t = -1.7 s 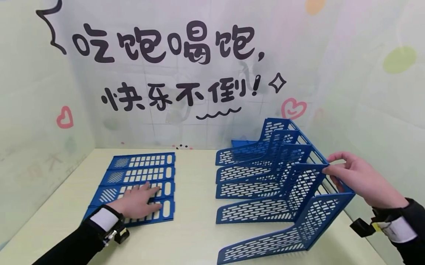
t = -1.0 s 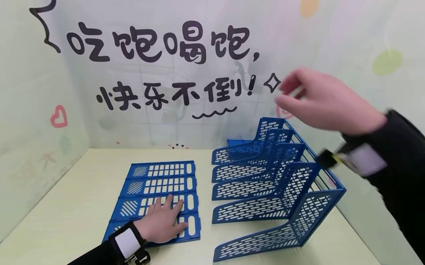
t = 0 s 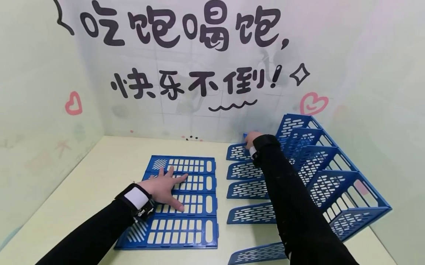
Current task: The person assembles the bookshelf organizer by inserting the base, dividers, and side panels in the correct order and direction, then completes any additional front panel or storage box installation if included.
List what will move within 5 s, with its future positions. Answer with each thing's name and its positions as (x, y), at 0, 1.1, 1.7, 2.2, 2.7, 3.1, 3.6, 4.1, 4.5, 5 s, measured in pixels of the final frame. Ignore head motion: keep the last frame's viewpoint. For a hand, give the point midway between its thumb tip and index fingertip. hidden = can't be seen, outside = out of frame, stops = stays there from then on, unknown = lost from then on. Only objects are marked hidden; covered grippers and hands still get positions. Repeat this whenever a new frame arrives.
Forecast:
blue file rack with five dividers: (307, 183) (303, 183) (303, 184) (301, 186) (301, 185) (300, 185) (294, 185) (289, 184) stops
right hand: (238, 146) (229, 147) (220, 144) (221, 171) (220, 167) (220, 161) (214, 161) (208, 162) (222, 200) (217, 179)

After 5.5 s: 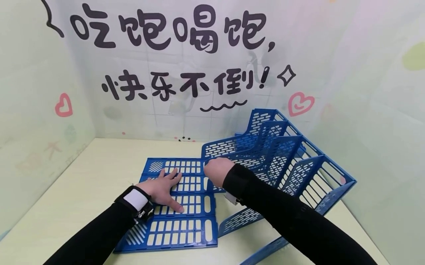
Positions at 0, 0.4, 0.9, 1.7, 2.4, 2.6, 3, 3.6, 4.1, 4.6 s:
right hand: (205, 177) (204, 179) (217, 222) (213, 202) (208, 204) unknown

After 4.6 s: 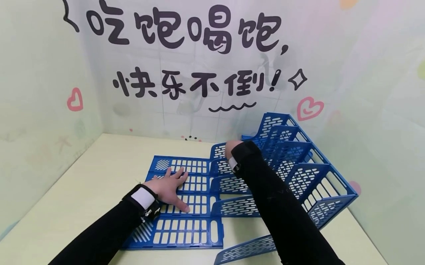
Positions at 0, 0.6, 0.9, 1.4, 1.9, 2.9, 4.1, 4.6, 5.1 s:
blue slotted flat base panel: hidden (180, 199) (180, 198) hidden hidden hidden (192, 200) (204, 204) (205, 202)
blue file rack with five dividers: (284, 183) (285, 182) (286, 181) (285, 180) (286, 180) (284, 180) (300, 185) (314, 187) (307, 186)

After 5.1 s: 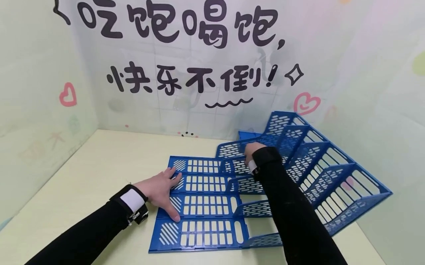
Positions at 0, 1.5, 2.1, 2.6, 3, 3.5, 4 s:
blue file rack with five dividers: (302, 182) (295, 176) (297, 176) (290, 176) stops
left hand: (176, 195) (183, 191) (185, 193) (189, 196) (188, 198) (179, 195) (162, 212)
right hand: (240, 163) (241, 176) (247, 204) (230, 199) (225, 192) unknown

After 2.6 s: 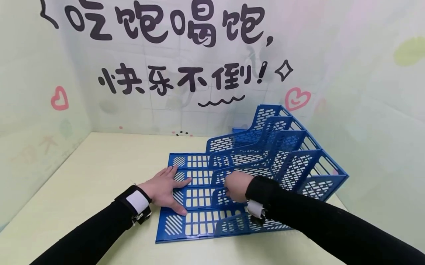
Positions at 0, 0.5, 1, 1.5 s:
left hand: (183, 194) (183, 196) (173, 193) (156, 210)
right hand: (223, 196) (216, 188) unknown

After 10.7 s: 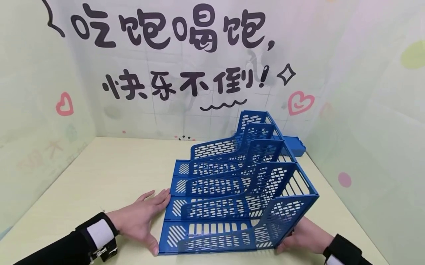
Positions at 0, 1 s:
right hand: (265, 231) (256, 228)

